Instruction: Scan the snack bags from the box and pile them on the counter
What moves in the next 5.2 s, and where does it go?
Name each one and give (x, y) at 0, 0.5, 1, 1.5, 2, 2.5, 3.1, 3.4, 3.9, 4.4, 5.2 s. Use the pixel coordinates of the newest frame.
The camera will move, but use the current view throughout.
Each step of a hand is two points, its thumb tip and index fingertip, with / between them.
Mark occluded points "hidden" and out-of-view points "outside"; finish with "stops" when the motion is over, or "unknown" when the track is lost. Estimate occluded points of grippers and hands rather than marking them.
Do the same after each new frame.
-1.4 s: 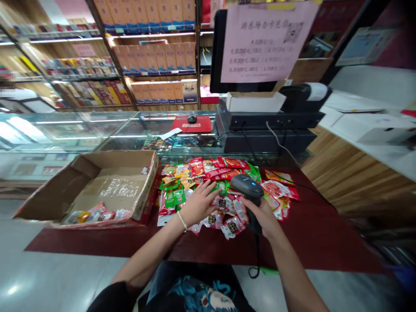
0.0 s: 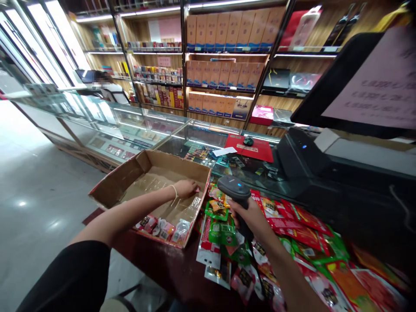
black handheld barcode scanner: (235, 192) (235, 205) (240, 224) (346, 289) outside outside (221, 205) (201, 194) (206, 189) (211, 190) (231, 223)
small orange and white snack bag: (197, 191) (188, 183) (195, 191) (274, 240) (339, 292) hidden hidden hidden hidden hidden hidden
small clear and orange snack bag: (181, 231) (181, 231) (181, 231) (181, 231) (181, 231) (181, 231) (181, 231) (181, 231) (181, 231) (183, 212) (181, 203)
left hand: (197, 192)/(195, 190) (188, 180)/(185, 181) (196, 190)/(192, 186) (267, 241)/(264, 239) (325, 293)/(329, 293) (306, 268)/(309, 259) (162, 203)/(164, 196) (156, 204)/(158, 199) (180, 220)/(184, 218) (180, 210)/(178, 208) (176, 192)/(167, 192)
right hand: (227, 200)/(233, 203) (229, 219)/(233, 218) (235, 241)/(238, 231) (336, 302)/(334, 306) outside outside (215, 219)/(222, 227) (195, 204)/(202, 208) (201, 197)/(206, 203) (205, 199)/(212, 203) (227, 241)/(232, 237)

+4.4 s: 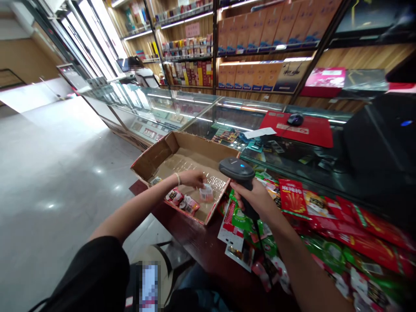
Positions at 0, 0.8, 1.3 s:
black handheld barcode scanner: (238, 174) (259, 212) (398, 285)
small clear and orange snack bag: (206, 192) (202, 184) (307, 250)
left hand: (204, 190)/(202, 188) (199, 172)/(191, 172) (264, 210)/(259, 209)
right hand: (230, 183)/(237, 188) (252, 230)/(258, 226) (380, 300)/(376, 300)

